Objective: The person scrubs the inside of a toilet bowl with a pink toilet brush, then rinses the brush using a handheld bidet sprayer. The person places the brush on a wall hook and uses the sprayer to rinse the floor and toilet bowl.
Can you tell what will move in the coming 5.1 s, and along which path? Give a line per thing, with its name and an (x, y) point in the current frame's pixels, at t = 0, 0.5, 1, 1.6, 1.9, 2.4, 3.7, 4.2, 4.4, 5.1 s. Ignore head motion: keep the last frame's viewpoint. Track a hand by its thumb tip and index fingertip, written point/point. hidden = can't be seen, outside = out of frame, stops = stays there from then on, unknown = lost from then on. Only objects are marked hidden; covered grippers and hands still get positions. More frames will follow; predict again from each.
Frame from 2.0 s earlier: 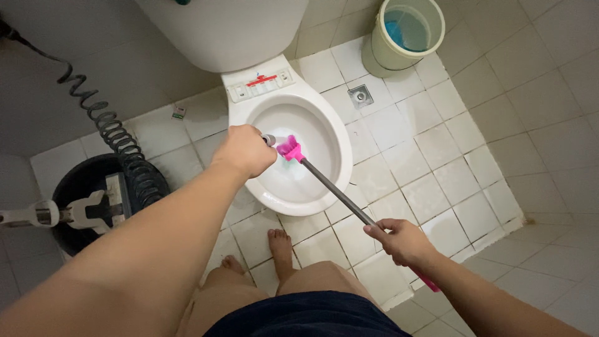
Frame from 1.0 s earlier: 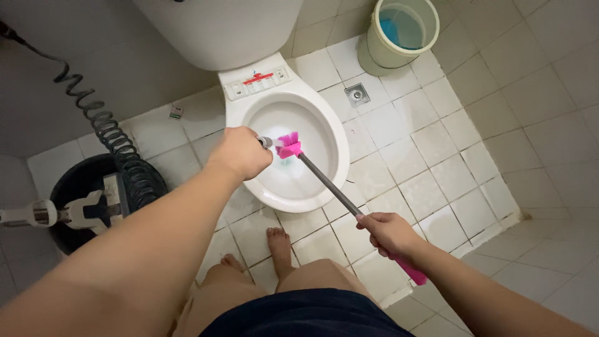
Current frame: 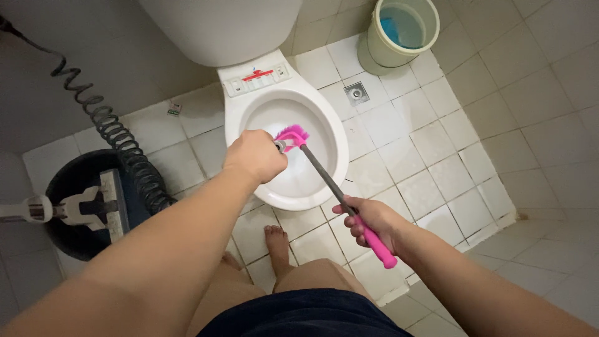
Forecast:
pink toilet brush: (332, 186) (333, 191) (349, 202) (355, 207) (355, 207) (354, 209) (352, 211) (337, 205) (329, 196) (308, 173)
handheld bidet sprayer with coiled hose: (272, 148) (265, 148) (259, 137) (261, 138) (261, 138) (264, 132) (260, 146) (266, 148) (269, 150) (271, 152)
left hand: (276, 158)/(270, 157) (268, 157)/(262, 159) (265, 146)/(255, 145) (263, 148)/(256, 147) (264, 147)/(255, 147) (267, 143)/(258, 142) (264, 156)/(256, 152) (270, 160)/(264, 158) stops
right hand: (348, 198)/(337, 213) (346, 206)/(341, 220) (371, 228)/(378, 226) (377, 233)/(386, 228) (378, 233)/(386, 227) (376, 236)/(385, 229) (381, 244)/(372, 255) (356, 223)/(343, 235) (342, 207)/(328, 220) (321, 192)/(316, 201)

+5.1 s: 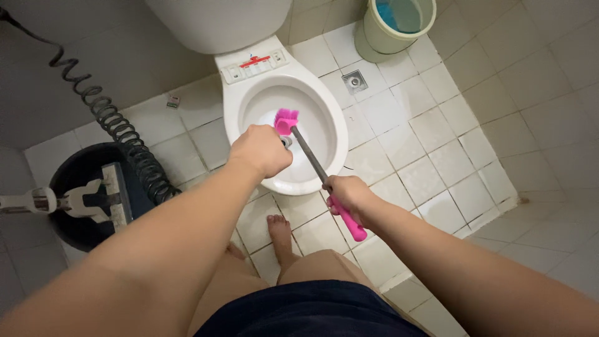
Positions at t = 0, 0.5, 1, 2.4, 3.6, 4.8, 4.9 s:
pink toilet brush: (315, 165) (327, 183) (346, 202) (356, 216) (345, 205) (336, 204) (338, 205)
handheld bidet sprayer with coiled hose: (279, 144) (271, 132) (270, 140) (269, 132) (269, 138) (271, 132) (272, 134)
left hand: (279, 156)/(273, 153) (268, 145)/(263, 141) (272, 152)/(265, 149) (271, 143)/(264, 140) (269, 149)/(264, 147) (280, 144)/(264, 142) (284, 144)/(263, 143)
right hand: (328, 183)/(324, 192) (342, 209)/(342, 203) (366, 229)/(362, 211) (388, 260)/(382, 248) (369, 232)/(356, 237) (356, 232)/(348, 226) (358, 234)/(353, 224)

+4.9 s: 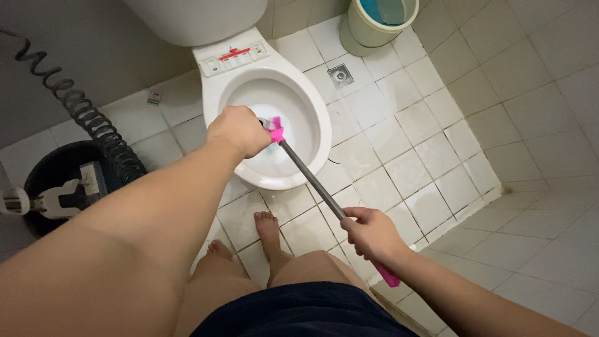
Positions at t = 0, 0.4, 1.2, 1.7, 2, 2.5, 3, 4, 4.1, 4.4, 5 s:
pink toilet brush: (326, 196) (330, 198) (319, 196) (303, 198) (300, 202) (299, 203) (297, 204) (295, 197) stops
handheld bidet sprayer with coiled hose: (258, 125) (251, 123) (249, 122) (237, 122) (234, 120) (233, 120) (235, 122) (236, 119) stops
left hand: (271, 135)/(250, 135) (254, 134)/(244, 132) (261, 131)/(243, 131) (242, 133)/(234, 130) (248, 133)/(229, 130) (245, 134)/(230, 129) (246, 135)/(232, 129) (240, 131)/(233, 129) (240, 131)/(233, 129) (243, 130)/(235, 128) (245, 130)/(237, 128)
right hand: (346, 223)/(341, 214) (353, 230)/(351, 219) (339, 228)/(336, 220) (319, 229)/(316, 224) (315, 236)/(313, 229) (312, 237)/(312, 232) (309, 234)/(308, 230) (308, 230)/(308, 225) stops

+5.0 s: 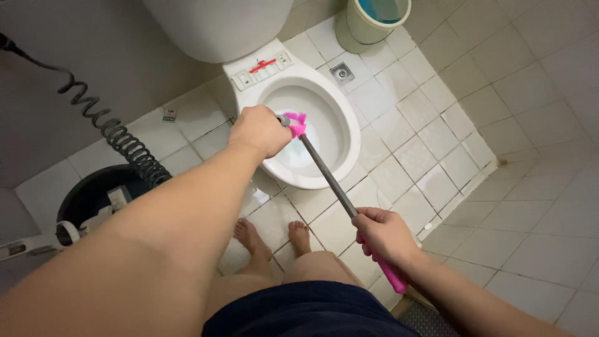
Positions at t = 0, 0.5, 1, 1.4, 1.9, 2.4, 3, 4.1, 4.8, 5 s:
pink toilet brush: (338, 192) (347, 200) (351, 193) (349, 192) (354, 195) (358, 172) (355, 160) (354, 133) (353, 137) (352, 138)
handheld bidet sprayer with coiled hose: (277, 122) (273, 123) (275, 122) (290, 117) (284, 120) (256, 134) outside outside outside outside
left hand: (285, 133)/(274, 133) (281, 132)/(269, 132) (281, 133)/(270, 131) (293, 129)/(284, 127) (286, 133)/(280, 127) (263, 143)/(256, 137) (64, 77)/(29, 55) outside outside outside
right hand: (357, 222)/(351, 217) (366, 228)/(357, 227) (373, 227)/(362, 226) (365, 221)/(364, 211) (373, 224)/(370, 216) (382, 187)/(362, 189) (370, 187)/(361, 190) (362, 155)/(359, 155) unknown

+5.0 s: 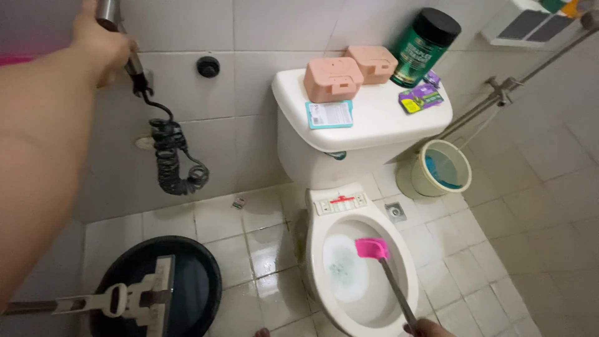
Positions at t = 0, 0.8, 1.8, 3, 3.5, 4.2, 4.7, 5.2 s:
pink toilet brush: (400, 299) (394, 266) (439, 333) outside outside outside outside outside
handheld bidet sprayer with coiled hose: (119, 39) (132, 55) hidden hidden hidden hidden hidden hidden
left hand: (133, 49)/(102, 1) (196, 145)/(171, 136) outside/(231, 331) outside outside outside outside outside
right hand: (407, 329)/(409, 327) (405, 267)/(401, 274) outside outside outside outside outside outside

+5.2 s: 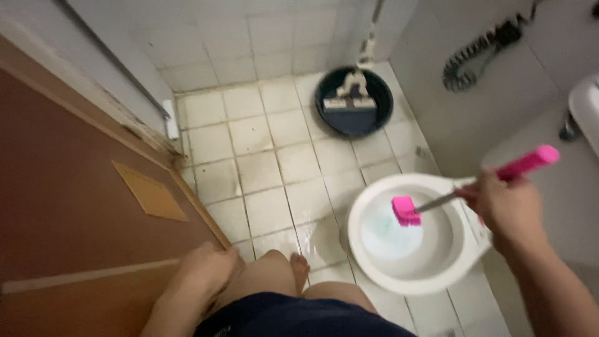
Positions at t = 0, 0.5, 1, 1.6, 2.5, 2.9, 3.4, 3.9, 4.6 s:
pink toilet brush: (453, 196) (362, 97) outside outside outside outside outside stops
brown wooden door: (80, 206) (34, 104) stops
left hand: (234, 246)/(211, 255) (227, 162)/(223, 156) (212, 128)/(211, 126) (201, 143)/(205, 145) outside outside/(136, 3) outside outside (138, 5)/(134, 4)
right hand: (487, 167)/(479, 177) (353, 48)/(365, 61) outside outside outside outside outside stops

